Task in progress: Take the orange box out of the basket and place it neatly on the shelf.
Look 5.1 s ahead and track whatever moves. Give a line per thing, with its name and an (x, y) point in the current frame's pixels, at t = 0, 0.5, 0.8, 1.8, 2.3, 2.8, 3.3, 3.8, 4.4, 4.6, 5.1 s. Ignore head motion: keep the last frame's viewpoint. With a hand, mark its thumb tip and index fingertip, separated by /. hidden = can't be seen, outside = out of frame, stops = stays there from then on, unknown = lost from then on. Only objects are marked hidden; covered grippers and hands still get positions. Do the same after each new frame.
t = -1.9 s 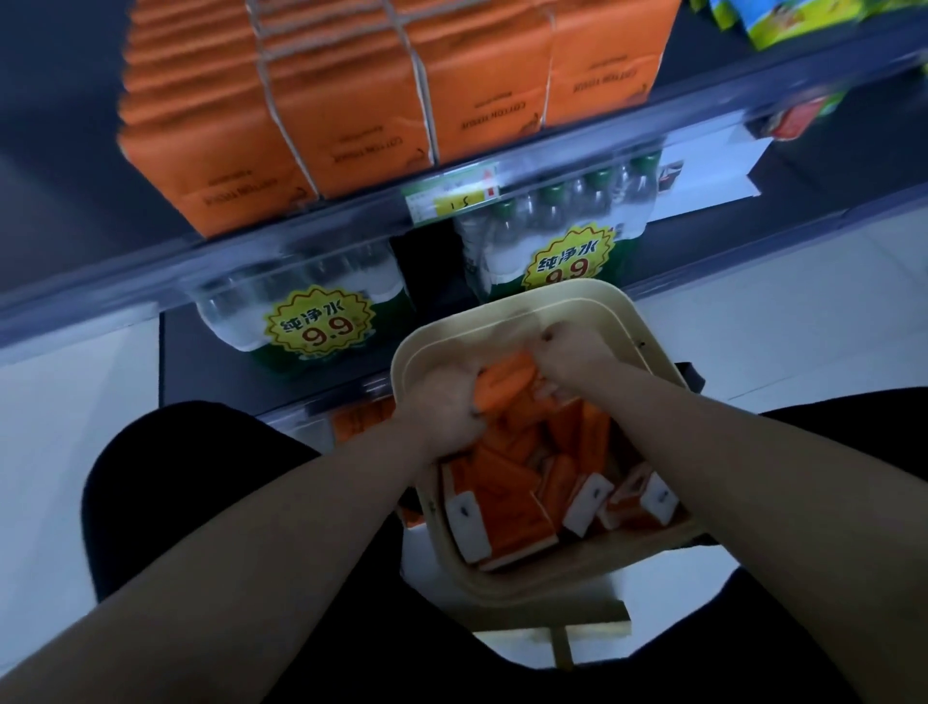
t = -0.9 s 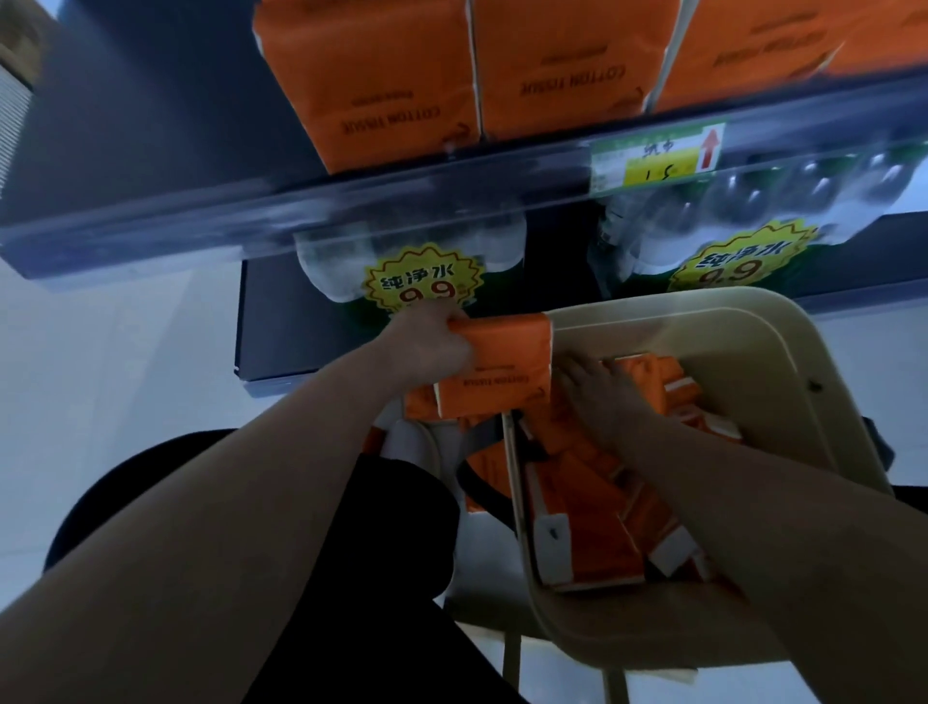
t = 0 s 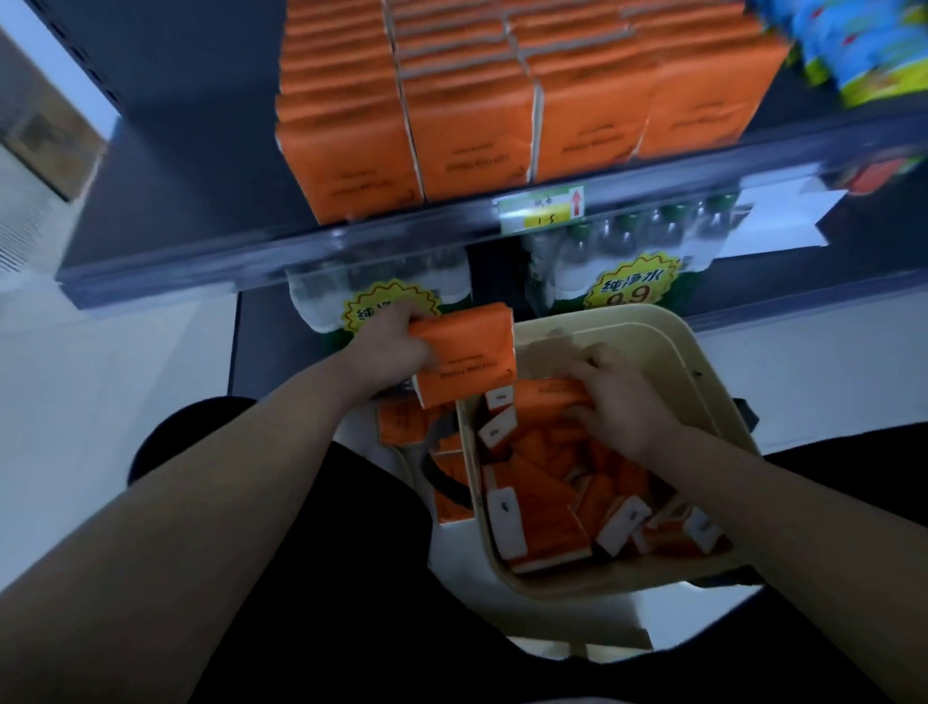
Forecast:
orange tissue pack: (464, 354) (208, 202) (139, 139) (237, 66) (265, 52) (249, 29) (230, 1) stops
orange tissue pack: (551, 401) (450, 244) (376, 181) (393, 46) (377, 29) (259, 45) (259, 94) (299, 96) (282, 68) (246, 63) (246, 63)
left hand: (438, 359)/(436, 320) (157, 253)/(130, 184) (56, 145)/(50, 102) (175, 32)/(174, 10) (211, 34)/outside (178, 36)/outside (180, 57)/(151, 17) (208, 52)/(213, 4) (194, 15)/outside (237, 27)/outside (518, 335)/(529, 308)
right hand: (566, 413)/(559, 375) (458, 253)/(434, 185) (340, 151)/(312, 76) outside outside outside (293, 16)/outside (287, 18)/(288, 0) (306, 22)/(314, 10) (345, 66)/(352, 41) (621, 355)/(611, 317)

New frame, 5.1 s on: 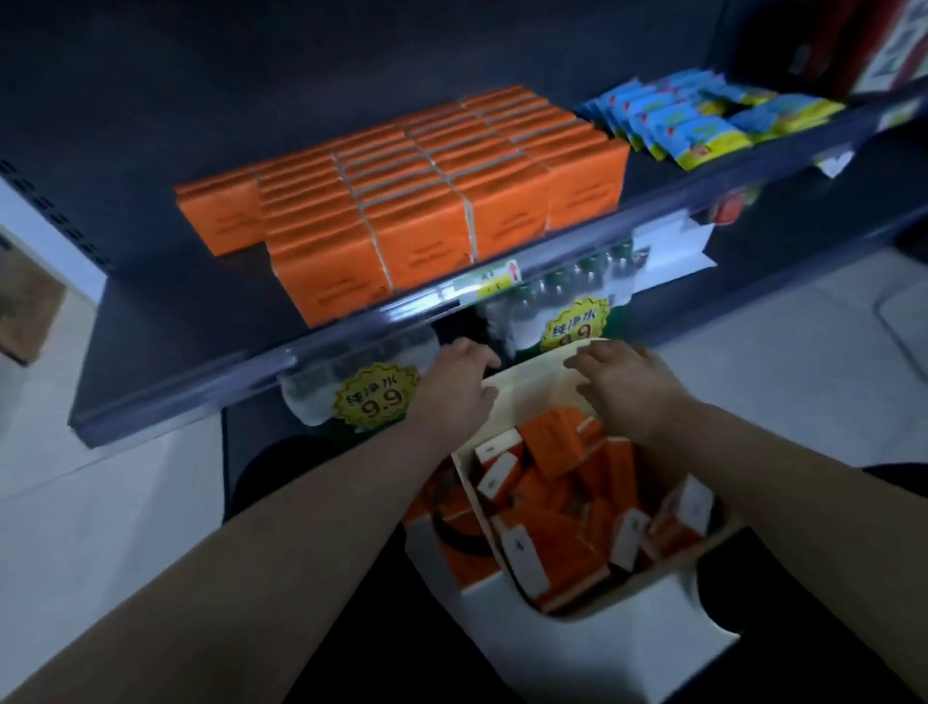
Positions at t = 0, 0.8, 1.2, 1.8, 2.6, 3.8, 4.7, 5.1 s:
orange tissue pack: hidden hidden (582, 459) (536, 445) (538, 426) (469, 404) (125, 294) (177, 258)
orange tissue pack: hidden (628, 456) (615, 456) (598, 456) (596, 458) (576, 427) (324, 309) (245, 284)
left hand: (495, 381)/(498, 358) (597, 474)/(599, 454) (572, 472)/(565, 457) (519, 442)/(514, 420) (518, 432)/(508, 417) (448, 410)/(424, 386) (64, 319)/(57, 281) (126, 259)/(126, 235)
right hand: (579, 379)/(564, 352) (679, 489)/(665, 486) (590, 469)/(587, 422) (586, 448)/(593, 429) (593, 466)/(588, 426) (599, 422)/(592, 396) (340, 283)/(317, 239) (255, 254)/(234, 213)

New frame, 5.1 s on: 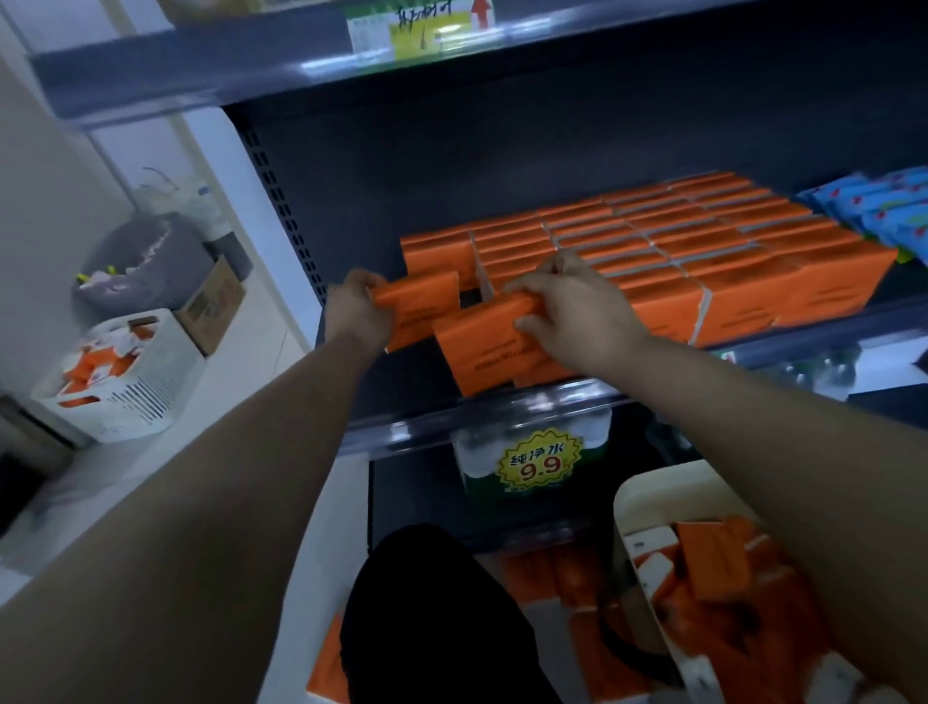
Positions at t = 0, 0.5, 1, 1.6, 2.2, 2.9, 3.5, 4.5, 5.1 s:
orange tissue pack: (418, 306) (438, 273) (440, 261) stops
orange tissue pack: (490, 343) (446, 326) (443, 303) (448, 293) (451, 291) (445, 302) stops
orange tissue pack: hidden hidden hidden hidden hidden hidden hidden (729, 550) (772, 581)
left hand: (380, 301)/(383, 281) (410, 285)/(416, 264) (421, 266)/(414, 256) (419, 289)/(417, 261) (429, 285)/(415, 243) (666, 383)/(663, 344) (708, 535)/(700, 512) (690, 524)/(687, 526) (735, 588)/(729, 537)
right hand: (516, 320)/(501, 279) (460, 300)/(454, 271) (465, 277)/(446, 259) (477, 286)/(482, 246) (491, 279)/(495, 254) (755, 415)/(747, 368) (811, 564)/(797, 524) (723, 569)/(760, 551) (792, 603)/(792, 561)

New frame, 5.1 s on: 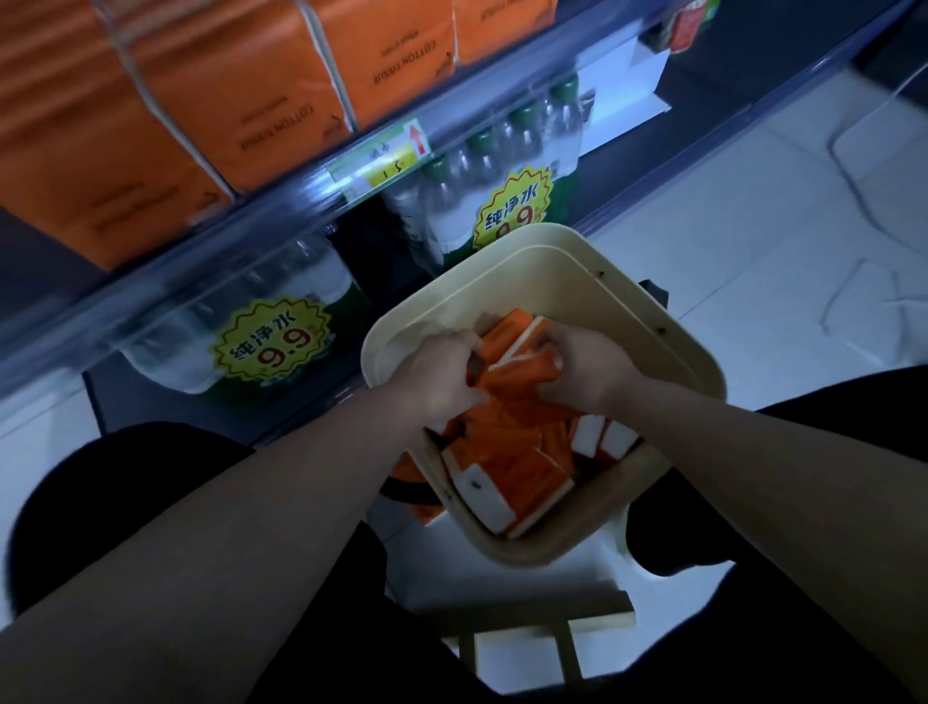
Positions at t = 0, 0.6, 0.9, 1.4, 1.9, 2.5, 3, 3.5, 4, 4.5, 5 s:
orange tissue pack: (519, 373) (499, 359) (472, 341) (448, 367) (465, 370) (466, 370) (339, 336) outside outside outside outside
orange tissue pack: hidden hidden (502, 444) (502, 444) (504, 439) (524, 447) (506, 372) (84, 294) outside outside outside
left hand: (488, 395)/(481, 346) (476, 380)/(478, 340) (474, 378)/(438, 304) (432, 377)/(416, 336) (456, 376)/(433, 348) (457, 380)/(437, 340) (314, 345)/(269, 294) outside outside outside outside
right hand: (534, 388)/(535, 346) (516, 412)/(518, 301) (502, 384)/(496, 332) (532, 413)/(524, 378) (536, 458)/(542, 422) (560, 440)/(544, 404) (567, 355)/(519, 298) (182, 251)/(88, 162) outside outside outside

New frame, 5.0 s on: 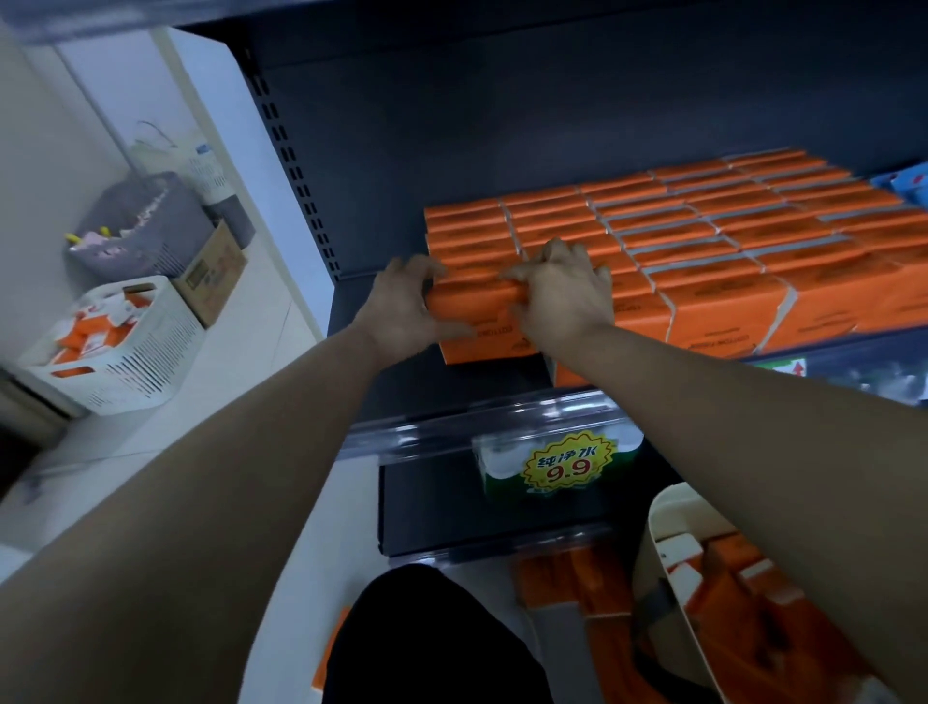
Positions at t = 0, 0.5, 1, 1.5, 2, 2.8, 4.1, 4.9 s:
orange tissue pack: hidden hidden hidden hidden hidden hidden outside (770, 695)
orange tissue pack: outside outside outside outside outside outside (808, 558) (858, 667)
left hand: (476, 331)/(449, 278) (466, 327)/(440, 275) (474, 329)/(448, 273) (651, 434)/(658, 395) (757, 597)/(759, 566) outside (750, 562)/(778, 560) (739, 652)/(734, 640)
right hand: (517, 300)/(496, 264) (509, 325)/(531, 254) (520, 321)/(535, 258) (745, 444)/(732, 396) (853, 650)/(828, 595) (881, 692)/(856, 648) (825, 551)/(844, 545) (894, 687)/(896, 650)

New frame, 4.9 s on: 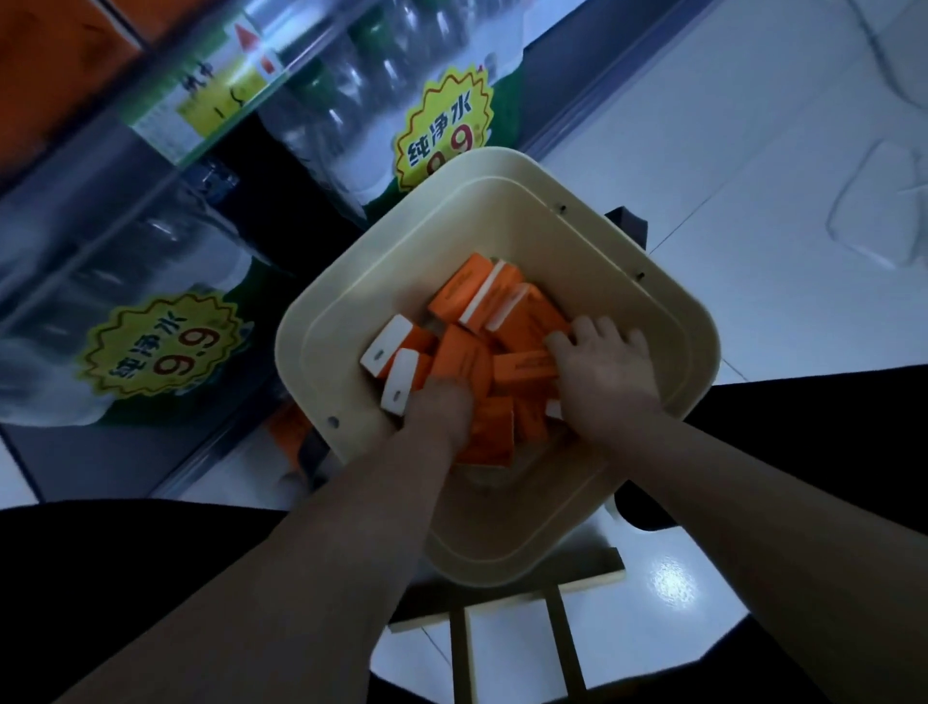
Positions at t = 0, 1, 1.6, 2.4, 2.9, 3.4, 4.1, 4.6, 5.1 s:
orange tissue pack: (483, 430) (149, 470) outside outside outside stops
orange tissue pack: (528, 372) (387, 344) outside outside outside outside outside outside outside
left hand: (460, 404)/(462, 390) (153, 414)/(97, 345) outside outside outside outside outside outside (365, 354)/(360, 290)
right hand: (551, 375)/(552, 337) (443, 323)/(388, 259) outside outside outside outside outside outside (540, 293)/(488, 244)

